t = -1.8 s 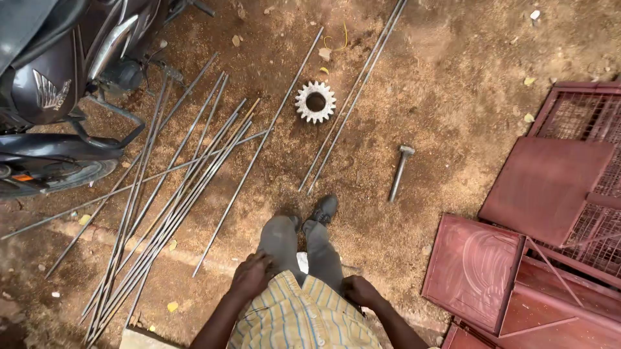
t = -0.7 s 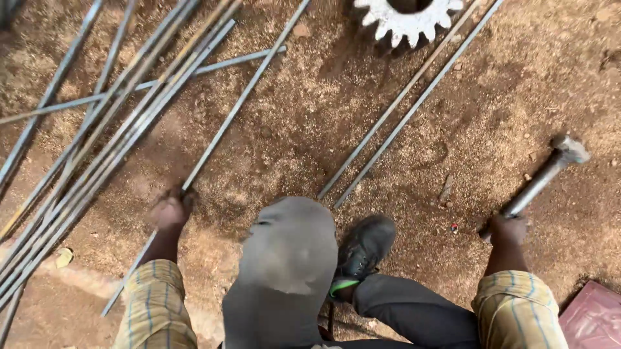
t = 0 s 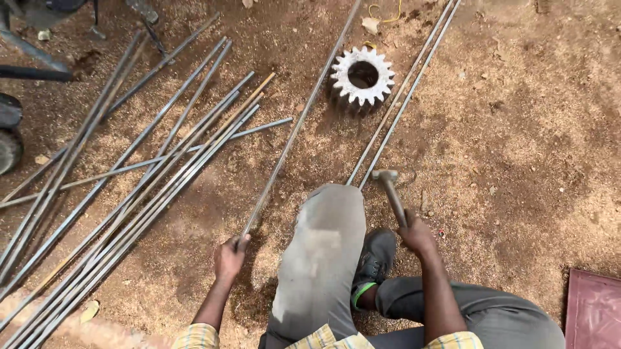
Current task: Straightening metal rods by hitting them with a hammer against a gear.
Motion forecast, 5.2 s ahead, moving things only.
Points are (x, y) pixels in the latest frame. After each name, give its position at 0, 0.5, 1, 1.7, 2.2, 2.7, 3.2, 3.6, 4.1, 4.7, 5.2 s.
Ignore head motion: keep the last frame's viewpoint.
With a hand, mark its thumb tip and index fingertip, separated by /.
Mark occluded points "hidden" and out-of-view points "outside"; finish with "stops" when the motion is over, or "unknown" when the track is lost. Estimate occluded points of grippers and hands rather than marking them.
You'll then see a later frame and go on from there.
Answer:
metal hammer: (395, 199) (376, 201) (374, 194) (365, 180) (370, 196) (402, 112) (389, 99) (368, 112) (367, 125) (367, 124) (373, 132)
long square metal rod: (294, 134) (318, 114) (354, 141) (512, 133) (334, 137) (325, 134) (326, 139) (323, 143) (350, 141) (495, 91) (358, 139)
left hand: (246, 237)/(243, 242) (289, 189)/(285, 175) (343, 164)/(363, 145) (452, 113)/(484, 98) (324, 180)/(331, 182) (299, 211)/(306, 217) (299, 218)/(303, 223) (287, 243)/(291, 252) (340, 167)/(355, 169) (452, 99)/(494, 83) (350, 148)/(364, 159)
right hand: (400, 230)/(405, 211) (378, 212)/(388, 206) (375, 212)/(386, 205) (378, 210)/(380, 202) (379, 219)/(374, 214) (394, 164)/(409, 149) (387, 116)/(385, 119) (376, 139)/(380, 137) (371, 149)/(376, 153) (374, 150)/(371, 161) (381, 152)/(374, 165)

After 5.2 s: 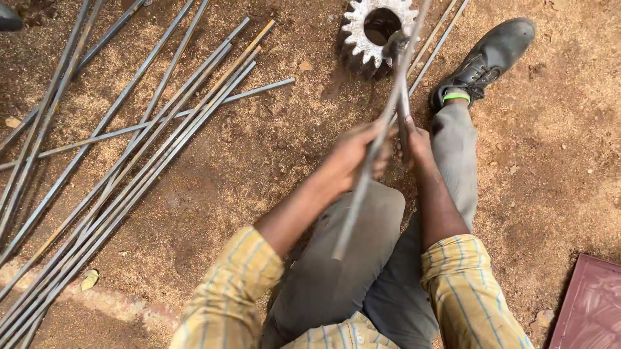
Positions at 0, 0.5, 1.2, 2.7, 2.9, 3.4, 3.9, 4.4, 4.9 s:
metal hammer: (403, 92) (393, 88) (449, 68) (395, 92) (394, 91) (393, 90) (393, 92) (400, 85) (488, 57)
long square metal rod: (390, 107) (342, 101) (337, 101) (355, 84) (357, 87) (561, 69) (469, 80) (421, 86) (360, 83)
left hand: (379, 120)/(395, 134) (301, 176)/(306, 186) (291, 185)/(294, 191) (332, 136)/(328, 114) (325, 153)/(330, 155) (545, 94)/(566, 29) (589, 98)/outside (419, 100)/(424, 125) (344, 135)/(346, 143)
right hand: (409, 117)/(397, 132) (402, 125)/(388, 138) (440, 105)/(425, 117) (399, 124)/(401, 139) (398, 125)/(397, 143) (396, 127)/(392, 144) (394, 128)/(392, 147) (403, 128)/(392, 147) (460, 101)/(434, 103)

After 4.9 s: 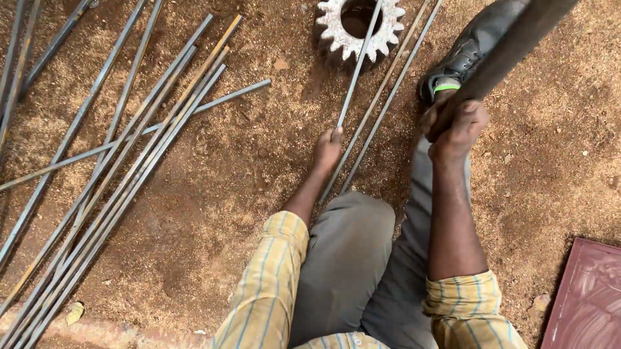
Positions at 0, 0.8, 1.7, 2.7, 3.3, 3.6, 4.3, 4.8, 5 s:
metal hammer: (505, 58) (396, 83) (395, 72) (398, 80) (470, 43) (420, 55) (392, 30) (403, 72) (404, 66)
long square metal rod: (356, 73) (372, 70) hidden (348, 87) (349, 78) (345, 79) (396, 152) (301, 124) (317, 116)
left hand: (339, 130)/(341, 139) (350, 128)/(348, 130) (603, 36)/outside (303, 189)/(301, 187) (309, 154)/(314, 159) (302, 160)/(306, 164) (404, 44)/(403, 7) (279, 152)/(286, 157) (269, 206)/(271, 198)
right hand: (471, 109)/(439, 106) (396, 118)/(405, 132) (404, 119)/(402, 133) (396, 119)/(388, 139) (456, 82)/(435, 86) (409, 100)/(404, 113) (425, 30)/(387, 59) (407, 103)/(393, 122) (412, 100)/(392, 122)

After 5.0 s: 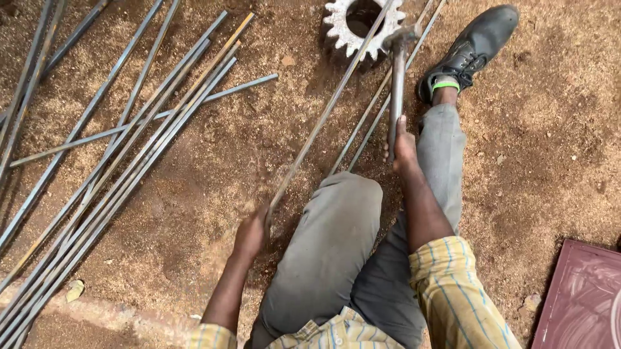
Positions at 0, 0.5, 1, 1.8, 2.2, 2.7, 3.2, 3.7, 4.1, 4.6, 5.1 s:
metal hammer: (397, 87) (448, 57) (453, 47) (388, 164) (392, 167) (388, 138) (390, 139) (385, 135) (383, 164) (455, 87) (407, 69)
long square metal rod: (315, 131) (316, 151) (314, 155) (341, 72) (363, 77) outside outside (420, 85) (355, 89) (341, 92) (345, 86)
left hand: (267, 215)/(270, 207) (225, 311)/(226, 297) (222, 320)/(221, 304) (302, 161)/(297, 147) (332, 147)/(338, 151) (571, 64)/outside (590, 58)/outside (581, 59)/outside (338, 136)/(338, 151) (318, 142)/(320, 149) (320, 138)/(324, 141)
right hand: (404, 118)/(386, 138) (442, 94)/(421, 103) (445, 70)/(425, 79) (386, 186)/(378, 190) (399, 184)/(405, 172) (402, 177)/(411, 169) (397, 174)/(411, 165) (398, 174)/(408, 167) (380, 188)/(374, 186) (431, 122)/(440, 106) (400, 113)/(400, 106)

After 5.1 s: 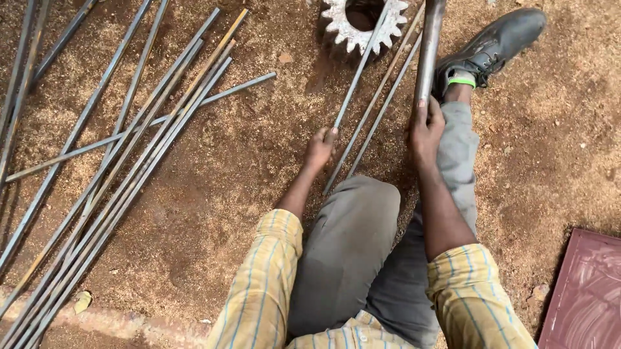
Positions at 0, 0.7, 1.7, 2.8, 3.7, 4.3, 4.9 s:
metal hammer: (428, 56) (418, 104) (416, 119) (484, 13) (434, 134) (405, 133) (413, 153)
long square metal rod: (357, 76) outside (453, 21) (340, 77) (400, 53) (377, 3) (376, 126)
left hand: (333, 132)/(336, 135) outside (410, 95)/(408, 120) (283, 199)/(285, 201) (297, 188)/(296, 184) (255, 205)/(252, 192) (293, 233)/(299, 241)
right hand: (421, 104)/(420, 96) (425, 143)/(417, 142) (409, 146)/(411, 145) (461, 62)/(453, 54) (417, 151)/(416, 156) (411, 160)/(415, 140) (421, 181)/(425, 164)

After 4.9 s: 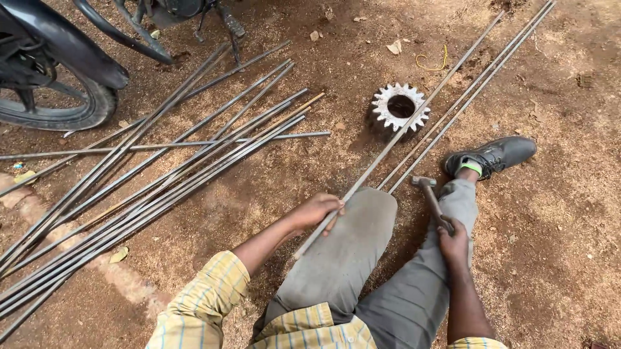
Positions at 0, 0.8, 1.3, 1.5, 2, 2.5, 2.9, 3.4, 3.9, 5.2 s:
metal hammer: (433, 204) (435, 193) (437, 191) (437, 190) (438, 205) (436, 214) (439, 220) (444, 213) (442, 225) (448, 235)
long square metal rod: (403, 131) (483, 132) (498, 132) (499, 130) (497, 156) (557, 194) (559, 166) (556, 218) (376, 177) (427, 182)
left hand: (339, 203)/(341, 215) (454, 218)/(486, 202) (477, 214)/(506, 194) (476, 210)/(505, 191) (484, 209)/(509, 199) (519, 166)/(544, 177) (535, 167)/(565, 180) (505, 147)/(538, 161) (305, 247)/(306, 244) (228, 226)/(220, 210)
right hand: (440, 227)/(443, 215) (445, 227)/(446, 216) (445, 243)/(446, 231) (445, 252)/(446, 239) (446, 226)/(447, 215) (443, 240)/(444, 231) (447, 247)/(447, 238) (449, 246)/(449, 238) (447, 253)/(447, 245) (465, 259)/(465, 250)

